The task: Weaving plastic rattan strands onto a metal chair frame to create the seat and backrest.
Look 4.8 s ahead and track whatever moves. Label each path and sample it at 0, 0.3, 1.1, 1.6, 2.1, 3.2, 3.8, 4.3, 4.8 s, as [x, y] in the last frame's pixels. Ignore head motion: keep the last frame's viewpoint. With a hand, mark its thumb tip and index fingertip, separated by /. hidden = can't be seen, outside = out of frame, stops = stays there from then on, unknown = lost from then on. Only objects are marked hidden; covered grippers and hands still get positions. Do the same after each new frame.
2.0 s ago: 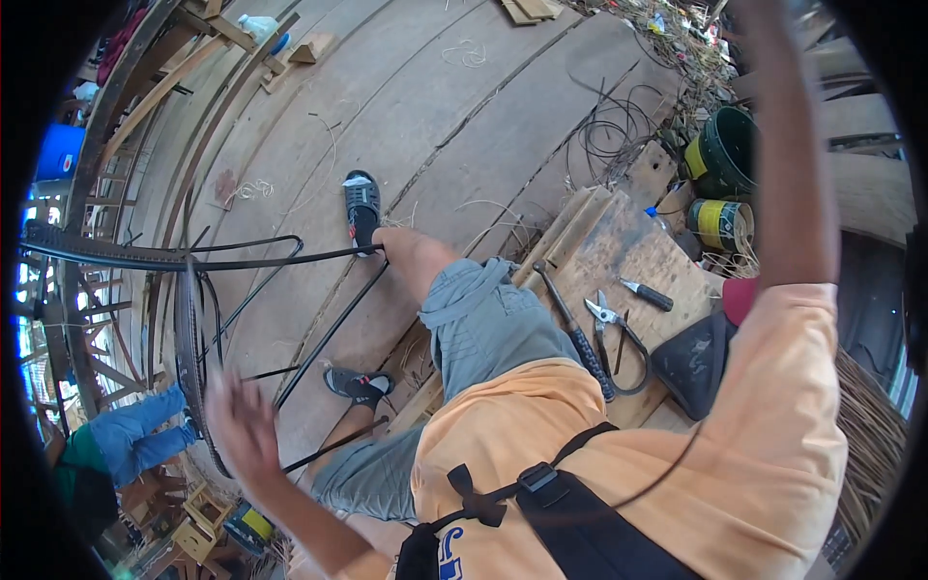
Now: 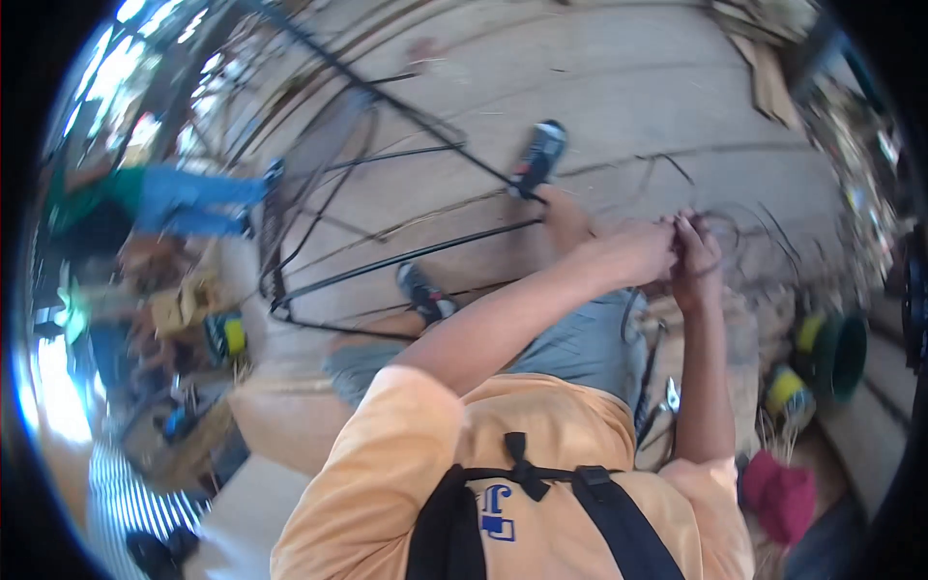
metal chair with brown rattan weave: [341, 123] [341, 123] [365, 101] [366, 122] [403, 103] [420, 149] [309, 168] [280, 188] [280, 188]
brown plastic rattan strand: [703, 239] [805, 271] [759, 229] [726, 204] stops
left hand: [672, 261]/[658, 242] [480, 258]/[470, 231] [416, 275]/[403, 275] [435, 279]/[431, 279] [432, 287]/[431, 287] [352, 275]/[352, 275] [421, 325]/[408, 306] [506, 215]/[503, 210] [487, 229]/[484, 230]
right hand: [688, 220]/[687, 205] [850, 276]/[854, 279] outside unknown

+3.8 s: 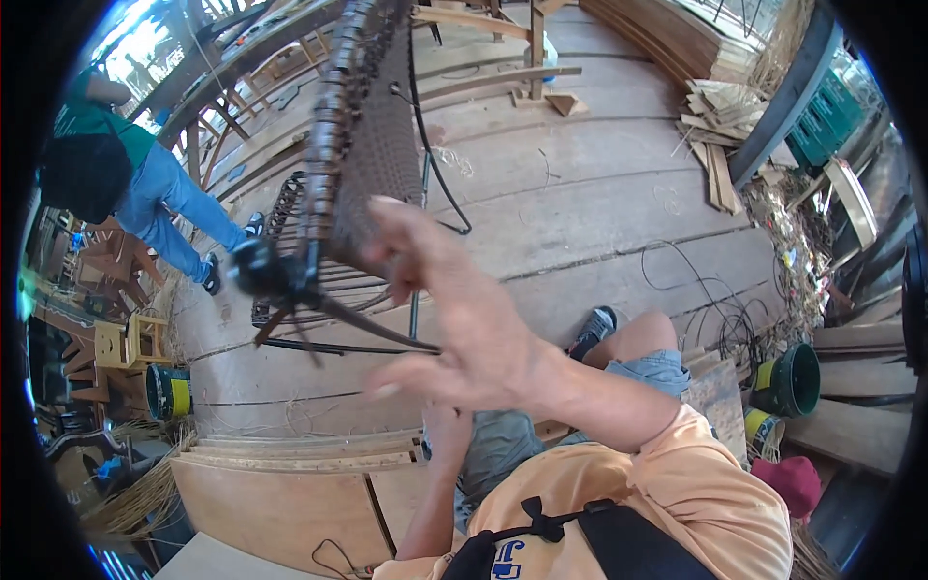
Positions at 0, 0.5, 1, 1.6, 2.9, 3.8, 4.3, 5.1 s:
metal chair with brown rattan weave: [355, 217] [300, 233] stops
metal shears with black loop handles: [687, 443] [687, 443] [687, 443] [655, 516] [695, 120] outside outside outside
left hand: [462, 394]/[446, 376] [543, 296]/[535, 292] [505, 312]/[498, 314] [564, 237]/[552, 243] outside outside outside unknown
right hand: [378, 358]/[397, 206] [597, 291]/[601, 296] [674, 418]/[677, 416] [655, 523]/[658, 521] [688, 123]/[693, 136] outside outside outside

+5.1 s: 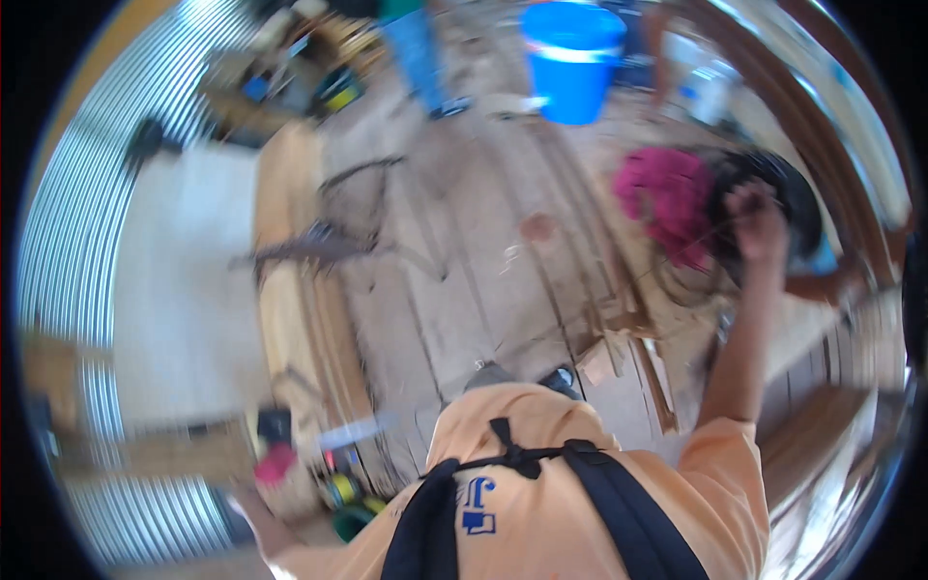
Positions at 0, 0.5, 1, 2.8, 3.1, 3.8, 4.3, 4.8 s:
metal shears with black loop handles: [716, 348] [716, 348] [716, 348] [716, 348] [716, 348] [721, 347] [697, 329] [569, 360]
long brown plastic rattan strand: [703, 239] [238, 568] outside outside [661, 243] [668, 291] [648, 314] [387, 422]
left hand: [239, 482]/[246, 493] [166, 563]/[177, 565] outside outside [342, 404]/[344, 390] [620, 327]/[616, 339] [613, 337]/[606, 347] [386, 444]/[387, 451]
right hand: [754, 181]/[747, 180] [849, 190]/[843, 190] [750, 221]/[741, 219] [780, 174]/[783, 177] [639, 259]/[636, 252] [705, 364]/[726, 345] [687, 310]/[686, 323] [562, 376]/[575, 371]

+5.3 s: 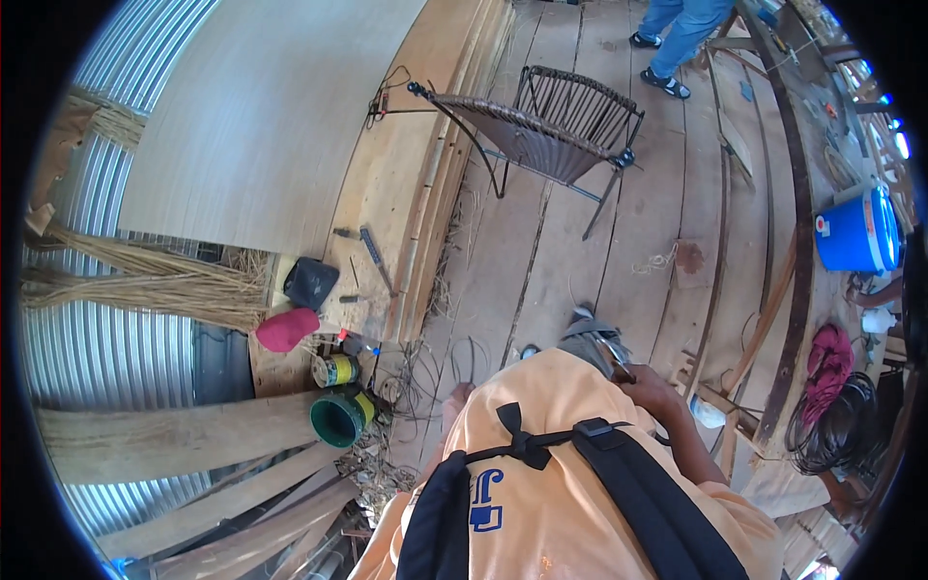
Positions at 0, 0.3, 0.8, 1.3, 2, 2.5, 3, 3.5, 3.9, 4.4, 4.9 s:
metal chair with brown rattan weave: [544, 133] [544, 133] [538, 155] [542, 136] [552, 94] [538, 92] [503, 96] [503, 94] [535, 75] [588, 103] [591, 115]
metal shears with black loop handles: [624, 370] [654, 249] [643, 177] [668, 174] [530, 191] [486, 182] [628, 135] [614, 149] [614, 159] [627, 230] [482, 290]
long brown plastic rattan strand: [464, 362] [408, 246] [408, 123] [403, 59] outside outside [370, 2] outside [470, 78] [522, 88] hidden
left hand: [467, 380]/[467, 384] [382, 203]/[397, 207] [398, 85]/[417, 89] [421, 53]/[431, 67] outside outside [395, 4]/[399, 5] outside outside [693, 20]/[693, 17] outside
right hand: [619, 386]/[619, 386] [640, 247]/[639, 252] [629, 171]/[638, 175] [668, 166]/[669, 170] [513, 191]/[518, 189] [474, 185]/[475, 186] [615, 122]/[627, 128] [597, 143]/[615, 146] [598, 156]/[618, 163] [615, 219]/[624, 237] [487, 279]/[479, 287]

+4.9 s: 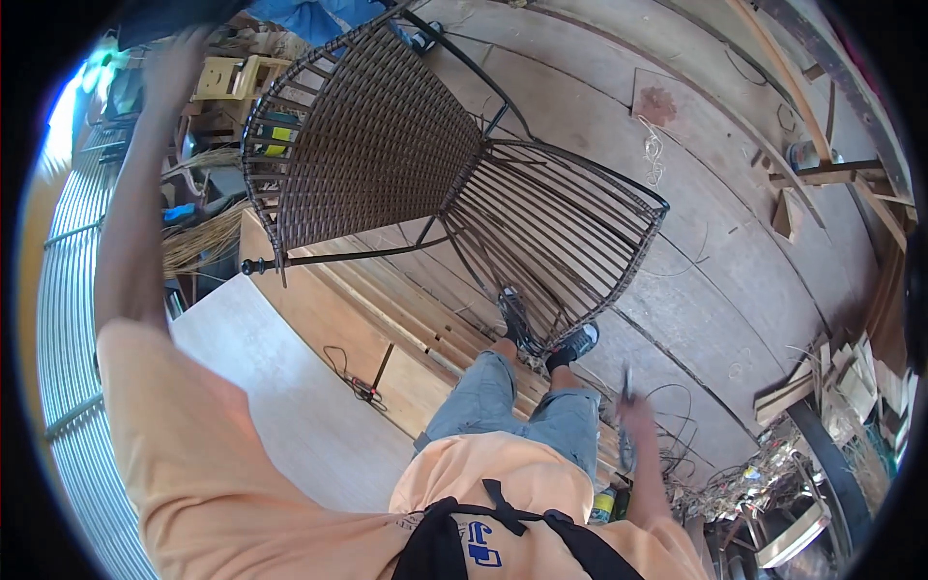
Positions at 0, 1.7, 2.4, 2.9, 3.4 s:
metal shears with black loop handles: [626, 406] [508, 353] [479, 324] [452, 348] hidden
long brown plastic rattan strand: hidden [448, 310] [412, 319] [407, 311] [447, 326]
left hand: [195, 49]/[205, 24] [456, 334]/[459, 327] [443, 331]/[444, 325] [443, 312]/[443, 304] [452, 323]/[451, 317]
right hand: [618, 399]/[621, 408] [497, 352]/[506, 348] [481, 296]/[489, 307] [453, 333]/[459, 345] [575, 445]/[584, 449]

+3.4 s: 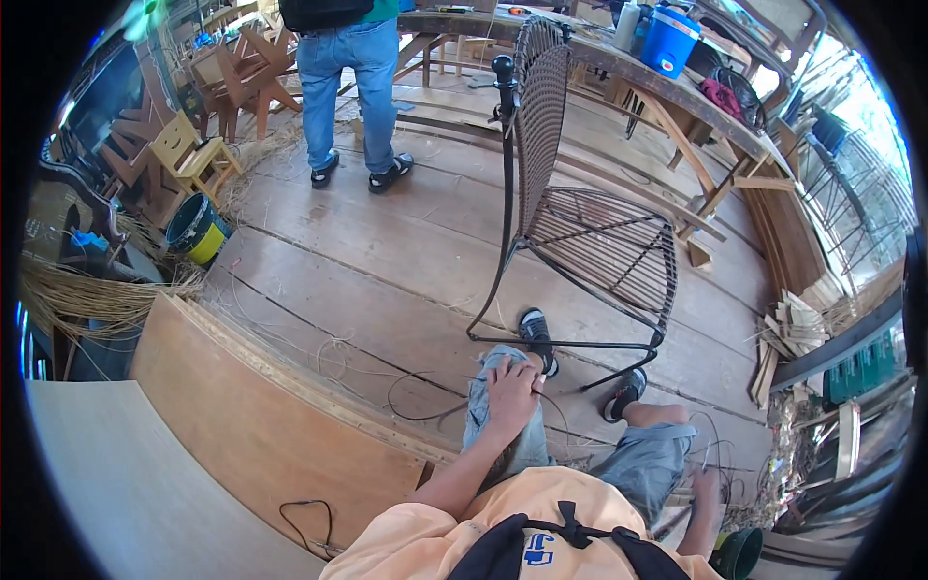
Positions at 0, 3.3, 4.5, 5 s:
long brown plastic rattan strand: [529, 391] [699, 420] [627, 320] [646, 332]
left hand: [538, 381]/[535, 374] [663, 378]/[671, 403] [565, 278]/[572, 286] [626, 329]/[626, 325]
right hand: [695, 471]/[701, 471] [790, 435]/[791, 435] [674, 357]/[672, 343] [678, 366]/[677, 354]

